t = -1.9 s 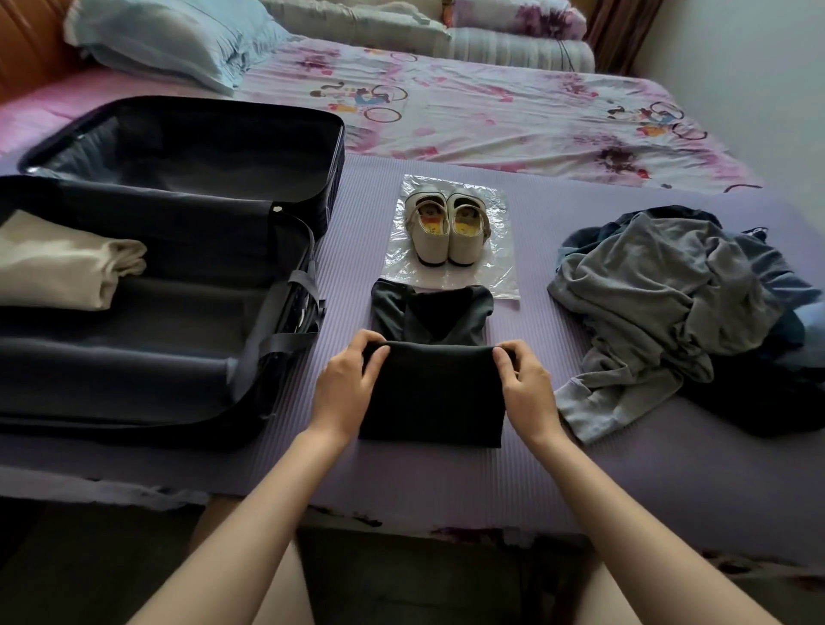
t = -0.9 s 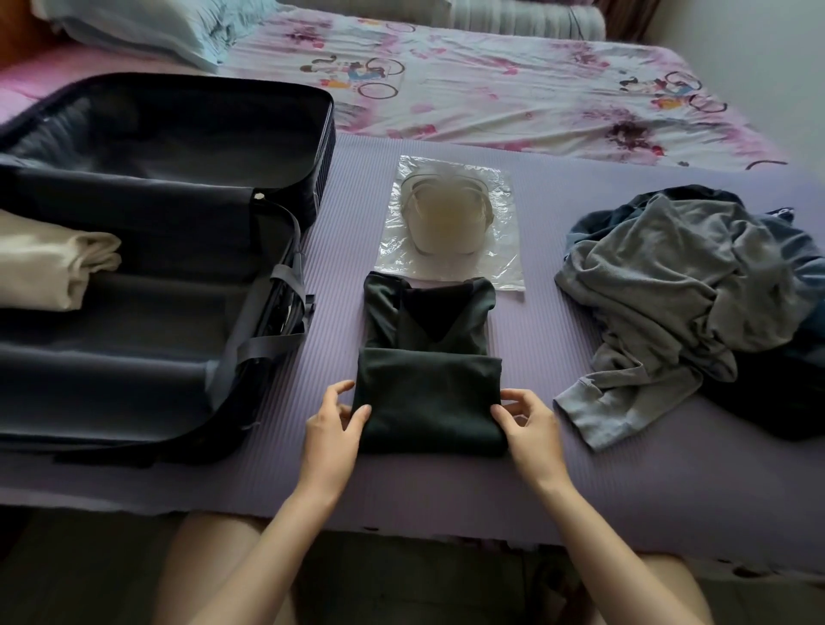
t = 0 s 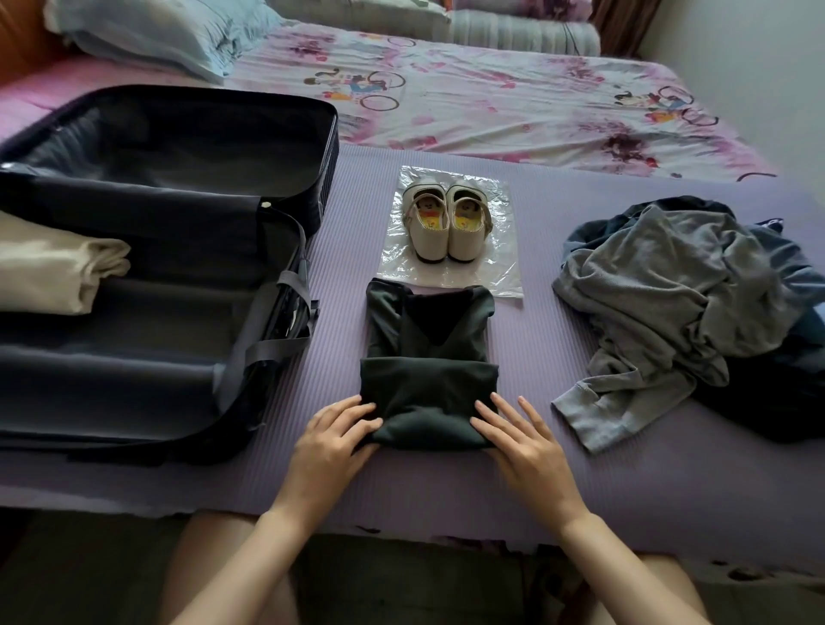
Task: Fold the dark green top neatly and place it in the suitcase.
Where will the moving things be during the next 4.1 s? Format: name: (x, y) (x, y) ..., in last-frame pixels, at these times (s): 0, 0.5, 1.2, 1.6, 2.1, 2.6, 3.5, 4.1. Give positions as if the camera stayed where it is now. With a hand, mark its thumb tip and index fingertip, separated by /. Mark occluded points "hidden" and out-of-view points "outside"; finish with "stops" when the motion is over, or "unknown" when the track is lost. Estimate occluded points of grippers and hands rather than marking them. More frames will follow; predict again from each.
dark green top: (429, 367) (443, 364) (428, 357) (429, 350) (400, 355) (75, 255) outside outside
left hand: (378, 440)/(379, 421) (390, 346)/(382, 345) (388, 308)/(374, 314) (391, 341)/(356, 328) (347, 346)/(339, 313) (26, 247)/(10, 208) outside (124, 220)/(146, 208)
right hand: (488, 438)/(473, 418) (511, 354)/(504, 351) (474, 319)/(486, 321) (467, 344)/(489, 336) (452, 372)/(458, 333) (153, 278)/(178, 235) (27, 275)/(68, 227) (166, 241)/(183, 223)

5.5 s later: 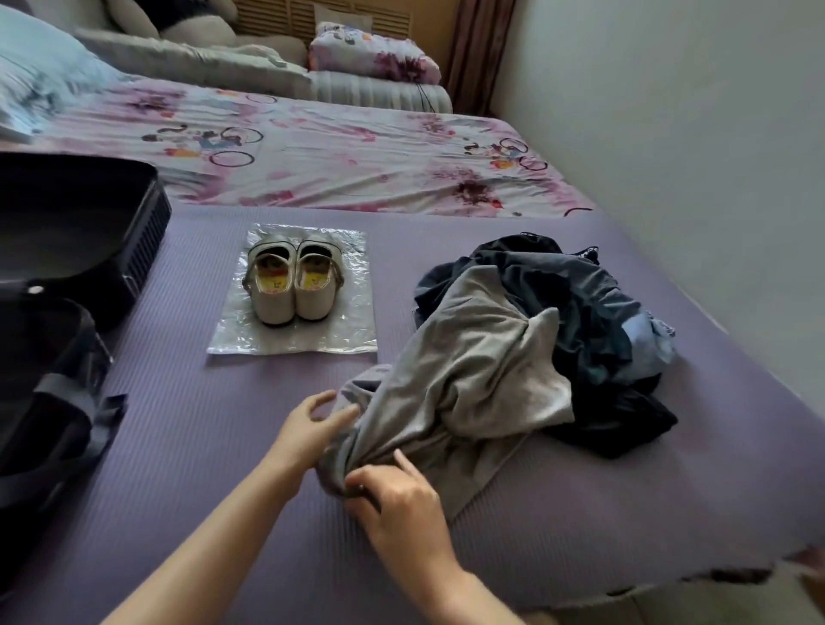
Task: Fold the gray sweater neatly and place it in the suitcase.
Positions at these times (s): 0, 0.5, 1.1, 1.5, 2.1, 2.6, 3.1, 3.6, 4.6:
gray plaid sweater: (458, 393) (404, 417) (385, 443) (369, 449) (377, 449) (368, 454) (368, 445) (358, 476) (335, 461)
left hand: (355, 404)/(347, 395) (212, 448)/(201, 439) (296, 462)/(280, 419) (260, 449)/(265, 442) (258, 452)/(288, 455) (325, 484)/(322, 476) (247, 408)/(250, 399) (220, 515)/(209, 496) (141, 401)/(141, 398)
right hand: (342, 506)/(343, 487) (395, 427)/(390, 403) (379, 449)/(379, 408) (375, 465)/(374, 469) (314, 472)/(313, 456) (290, 408)/(281, 380) (358, 462)/(360, 445) (217, 536)/(230, 537) (326, 370)/(334, 370)

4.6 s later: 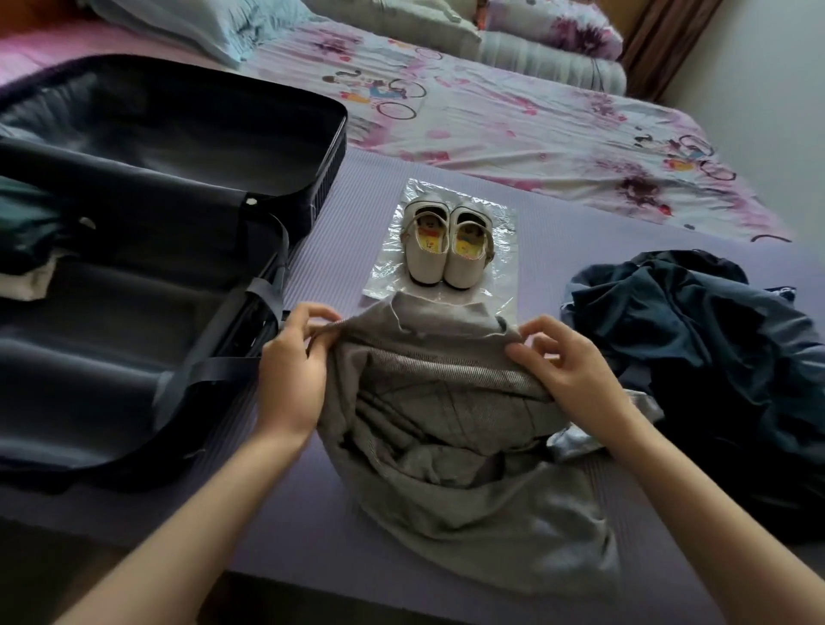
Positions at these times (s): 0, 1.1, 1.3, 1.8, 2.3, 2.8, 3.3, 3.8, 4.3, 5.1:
gray plaid sweater: (458, 432) (458, 362) (471, 363) (465, 350) (455, 360) (446, 365) (436, 360) (431, 399) (424, 416) (428, 419)
left hand: (335, 325)/(337, 323) (466, 412)/(458, 359) (437, 451)/(457, 368) (402, 376)/(408, 353) (420, 438)/(424, 398) (326, 426)/(335, 409) (340, 481)/(351, 458) (287, 500)/(312, 489) (344, 538)/(363, 539) (443, 532)/(409, 518)
right hand: (506, 347)/(514, 349) (492, 370)/(501, 346) (495, 410)/(516, 363) (593, 343)/(571, 318) (465, 414)/(462, 397) (459, 406)/(457, 403) (438, 402)/(440, 398) (421, 550)/(423, 542) outside/(344, 587) (514, 569)/(520, 574)

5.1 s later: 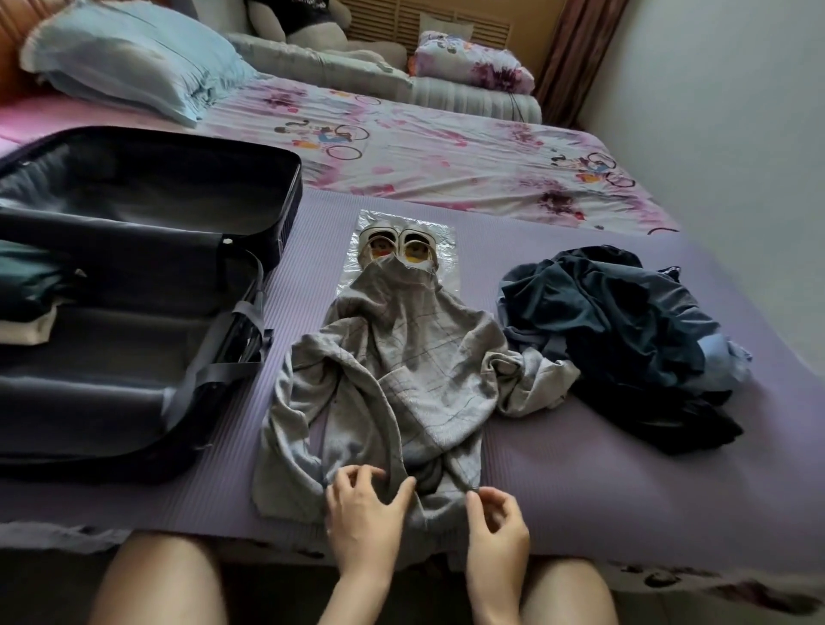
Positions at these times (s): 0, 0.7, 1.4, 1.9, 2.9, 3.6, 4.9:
gray plaid sweater: (393, 393) (397, 417) (412, 424) (413, 425) (422, 432) (419, 420) (401, 420)
left hand: (413, 476)/(387, 473) (306, 488)/(273, 478) (304, 483)/(296, 477) (309, 481)/(285, 470) (336, 490)/(334, 454) (293, 513)/(260, 495) (296, 438)/(300, 424)
right hand: (470, 494)/(473, 494) (498, 461)/(509, 442) (625, 523)/(626, 529) (515, 453)/(529, 444) (435, 456)/(429, 449) (390, 465)/(386, 468) (369, 410)/(352, 403)

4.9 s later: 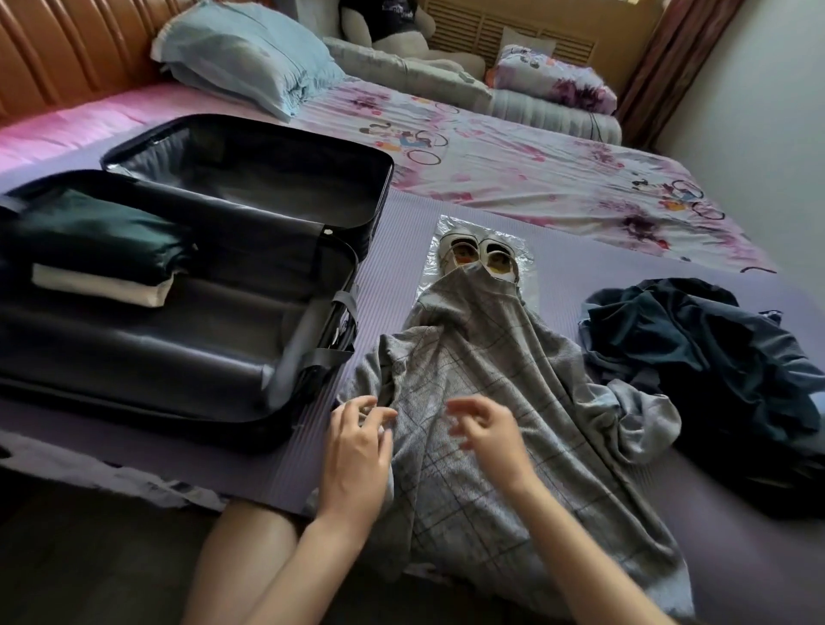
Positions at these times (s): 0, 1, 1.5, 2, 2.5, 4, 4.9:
gray plaid sweater: (496, 432) (473, 385) (487, 392) (480, 413) (480, 427) (476, 423) (480, 393)
left hand: (388, 433)/(394, 419) (380, 333)/(401, 302) (406, 408)/(411, 383) (321, 464)/(349, 450) (351, 513)/(333, 478) (428, 442)/(432, 412) (519, 390)/(500, 354)
right hand: (460, 417)/(443, 406) (429, 272)/(420, 268) (427, 365)/(418, 350) (403, 511)/(405, 470) (390, 561)/(394, 500) (515, 449)/(513, 423) (616, 330)/(605, 317)

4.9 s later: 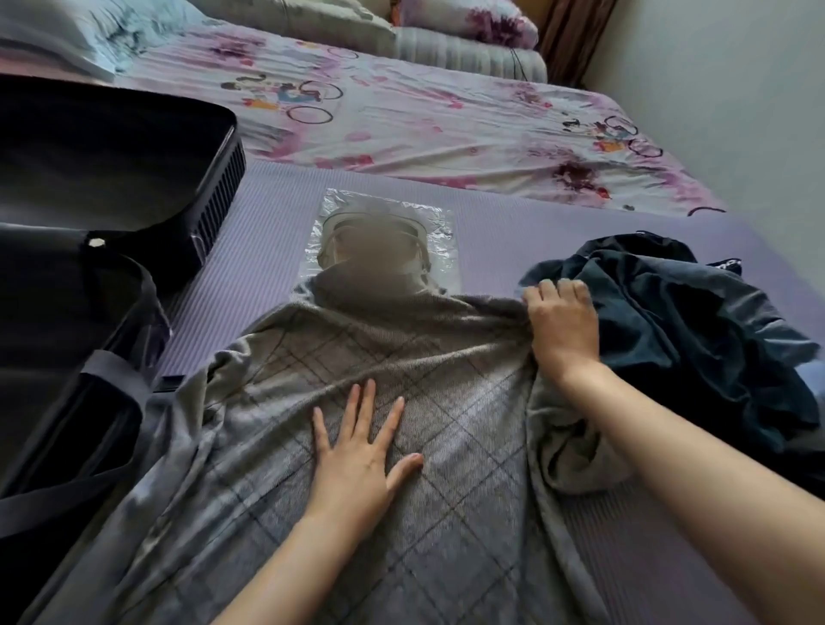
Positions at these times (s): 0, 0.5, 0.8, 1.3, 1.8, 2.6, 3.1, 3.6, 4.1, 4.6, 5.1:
gray plaid sweater: (380, 451) (382, 459) (371, 453) (366, 446) (364, 433) (368, 409) (356, 423) (353, 437) (356, 449) (355, 488) (362, 508)
left hand: (424, 456)/(403, 388) (372, 401)/(345, 354) (278, 297)/(263, 286) (288, 316)/(276, 316) (247, 270)/(242, 252) (289, 214)/(282, 214) (328, 365)/(301, 316) (306, 395)/(275, 353) (322, 447)/(299, 406) outside/(171, 554) outside
right hand: (557, 324)/(542, 307) (427, 409)/(432, 363) (455, 308)/(459, 294) (452, 309)/(470, 301) (495, 274)/(490, 258) (467, 238)/(467, 232) (383, 352)/(399, 306) (390, 395)/(413, 339) (392, 432)/(410, 387) (316, 589)/(324, 536) outside/(294, 606)

